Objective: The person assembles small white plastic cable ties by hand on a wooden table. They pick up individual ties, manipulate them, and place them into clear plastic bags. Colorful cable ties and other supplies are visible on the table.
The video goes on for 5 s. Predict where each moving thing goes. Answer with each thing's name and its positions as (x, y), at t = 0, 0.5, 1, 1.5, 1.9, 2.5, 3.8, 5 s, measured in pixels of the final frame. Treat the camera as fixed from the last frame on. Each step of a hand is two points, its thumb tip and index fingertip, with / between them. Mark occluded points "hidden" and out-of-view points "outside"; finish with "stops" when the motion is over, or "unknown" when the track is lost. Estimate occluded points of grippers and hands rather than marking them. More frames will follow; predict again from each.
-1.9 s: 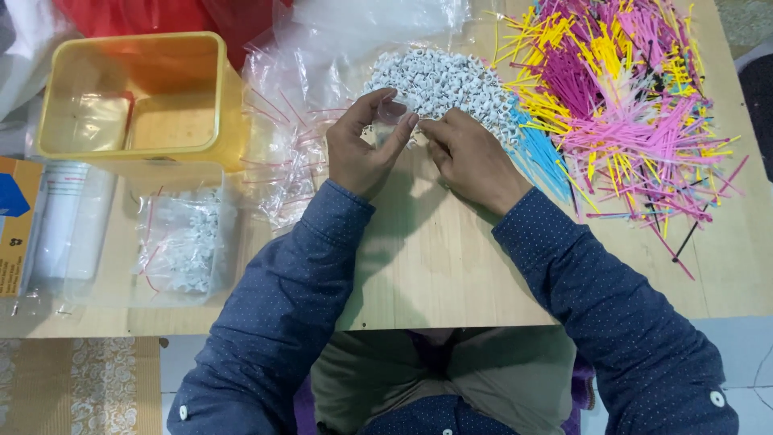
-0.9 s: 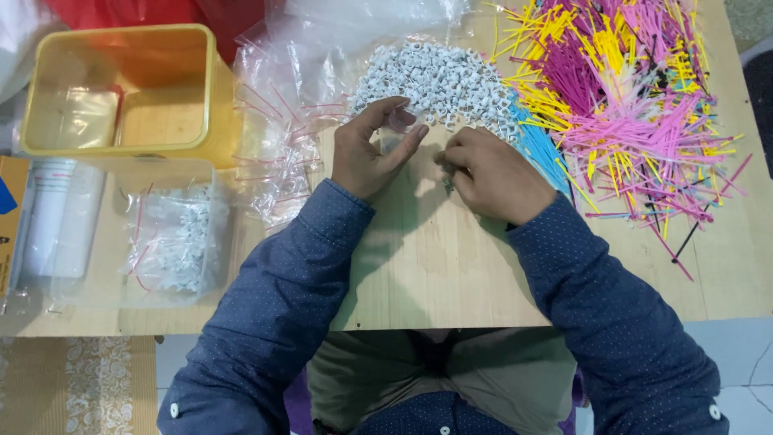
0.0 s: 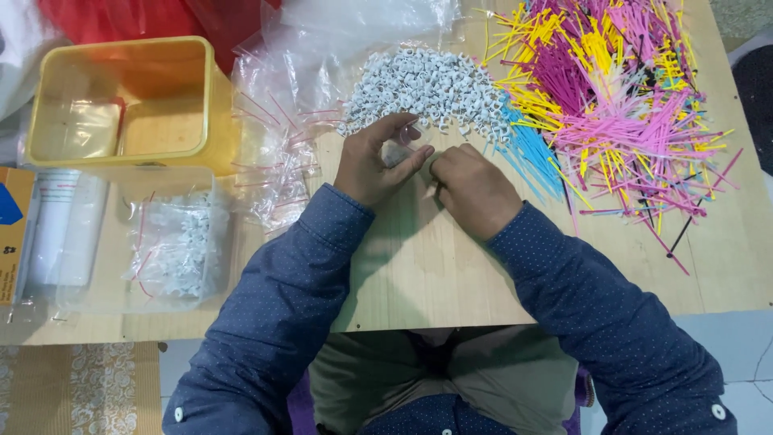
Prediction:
small clear zip bag: (399, 147) (415, 153) (411, 149) (411, 152) (412, 155) (420, 164) (416, 180) (169, 212)
left hand: (428, 152)/(414, 117) (441, 166)/(432, 124) (438, 160)/(430, 122) (436, 162)/(428, 123) (438, 166)/(431, 126) (407, 143)/(414, 122) (411, 157)/(410, 143) (152, 204)/(141, 197)
right hand: (445, 185)/(436, 179) (446, 144)/(438, 133) (461, 175)/(448, 172) (462, 179)/(451, 171) (461, 153)/(450, 136) (465, 128)/(462, 124) (424, 178)/(428, 172) (221, 163)/(226, 154)

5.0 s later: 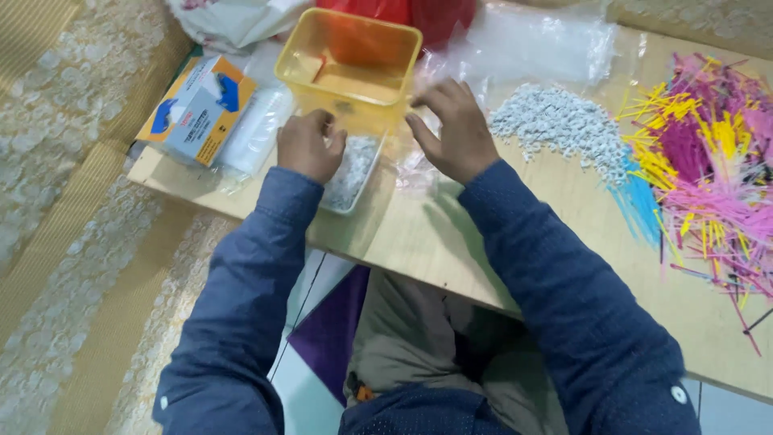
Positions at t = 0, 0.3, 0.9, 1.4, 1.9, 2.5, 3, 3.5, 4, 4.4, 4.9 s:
small bunch of white cable clips: hidden hidden hidden hidden hidden hidden (562, 142) (562, 147) (557, 148) (557, 164) (557, 164)
left hand: (336, 134)/(329, 127) (442, 149)/(440, 118) (526, 153)/(553, 129) (535, 160)/(551, 146) (524, 151)/(540, 141) (520, 163)/(532, 149) (533, 165)/(545, 141) (527, 169)/(538, 151) (520, 166)/(529, 160) (520, 169)/(532, 157) (510, 163)/(526, 144)
right hand: (412, 115)/(418, 110) (546, 143)/(548, 139) (569, 151)/(575, 132) (574, 149)/(568, 138) (566, 154)/(566, 151) (558, 157)/(554, 158) (556, 158)/(554, 159) (554, 163)/(548, 152) (551, 165)/(546, 160) (557, 165)/(550, 161) (562, 160)/(554, 150)

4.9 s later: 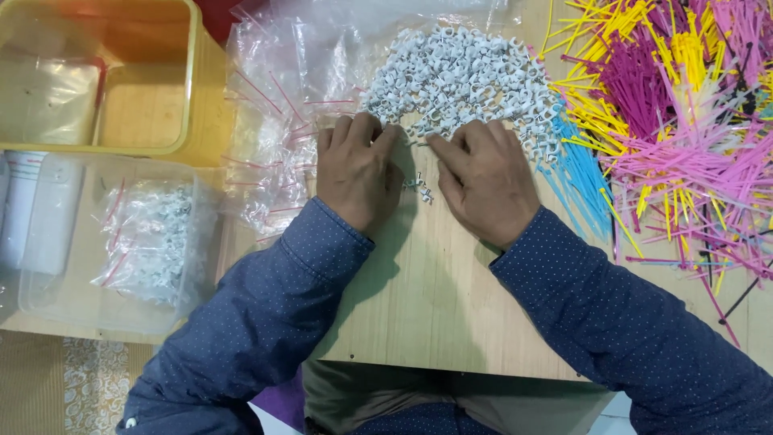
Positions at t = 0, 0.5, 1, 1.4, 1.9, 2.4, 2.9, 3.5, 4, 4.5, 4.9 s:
left hand: (384, 165)/(395, 136) (399, 154)/(409, 142) (406, 160)/(424, 137) (401, 156)/(406, 148) (383, 161)/(397, 137) (389, 157)/(401, 150) (380, 158)/(391, 138) (407, 176)/(418, 172) (395, 161)/(415, 135) (408, 154)/(430, 134) (403, 158)/(410, 156)
right hand: (443, 158)/(432, 141) (443, 151)/(438, 135) (443, 151)/(442, 139) (438, 160)/(441, 159) (439, 155)/(438, 139) (442, 174)/(426, 162) (432, 176)/(424, 163) (443, 161)/(439, 160) (448, 152)/(453, 137) (435, 154)/(444, 127) (444, 155)/(442, 143)

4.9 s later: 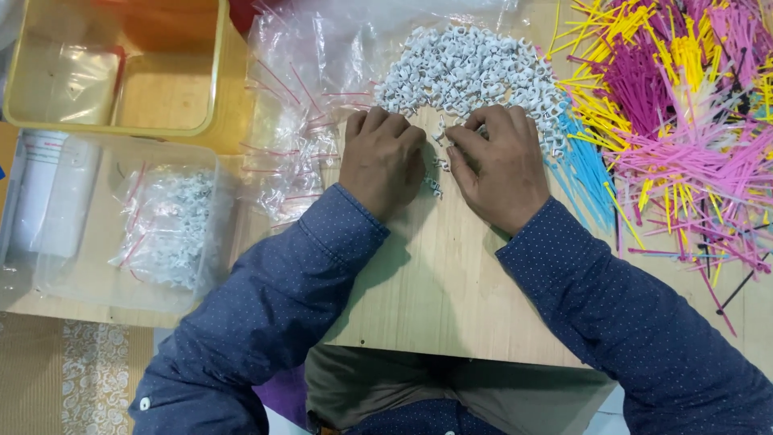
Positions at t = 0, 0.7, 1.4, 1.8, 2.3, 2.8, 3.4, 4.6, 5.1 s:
left hand: (411, 150)/(418, 148) (422, 167)/(427, 171) (428, 160)/(444, 141) (432, 168)/(465, 137) (426, 162)/(454, 134) (438, 160)/(458, 144) (431, 157)/(441, 144) (430, 157)/(446, 152) (430, 174)/(442, 172)
right hand: (451, 146)/(450, 136) (449, 181)/(440, 177) (506, 137)/(502, 127) (483, 152)/(479, 147) (486, 148)/(481, 140) (482, 150)/(476, 141) (466, 167)/(466, 155) (480, 162)/(464, 160) (474, 179)/(457, 177)

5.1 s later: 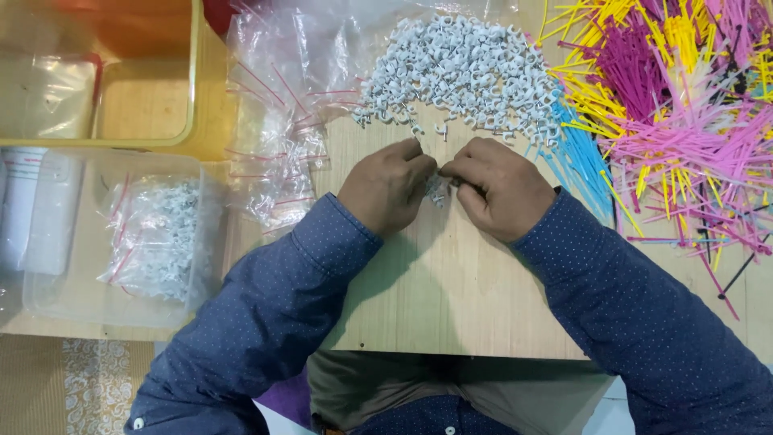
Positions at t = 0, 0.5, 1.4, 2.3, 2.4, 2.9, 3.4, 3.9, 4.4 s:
left hand: (420, 171)/(431, 168) (411, 148)/(423, 125) (415, 161)/(437, 139) (413, 164)/(438, 141) stops
right hand: (464, 174)/(447, 173) (489, 128)/(475, 112) (468, 141)/(458, 131) (469, 148)/(453, 142) (468, 150)/(455, 145) (469, 150)/(453, 145) (470, 155)/(454, 152) stops

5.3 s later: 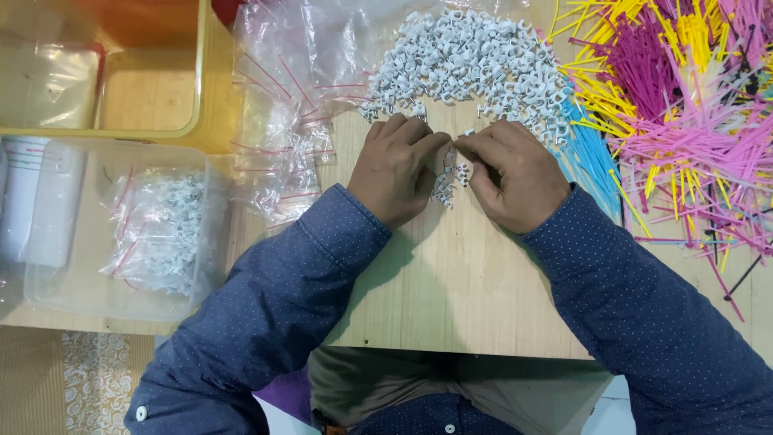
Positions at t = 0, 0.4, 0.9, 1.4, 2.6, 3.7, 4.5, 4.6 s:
left hand: (422, 163)/(446, 142) (430, 159)/(444, 157) (404, 193)/(430, 156) (421, 175)/(446, 149) (421, 145)/(443, 99) (427, 154)/(459, 113) (431, 152)/(447, 112) (426, 150)/(451, 129)
right hand: (480, 158)/(458, 147) (475, 172)/(457, 163) (472, 188)/(455, 168) (516, 129)/(503, 113) (495, 122)/(476, 94) (484, 127)/(472, 101) (475, 133)/(469, 122) (472, 139)/(467, 130)

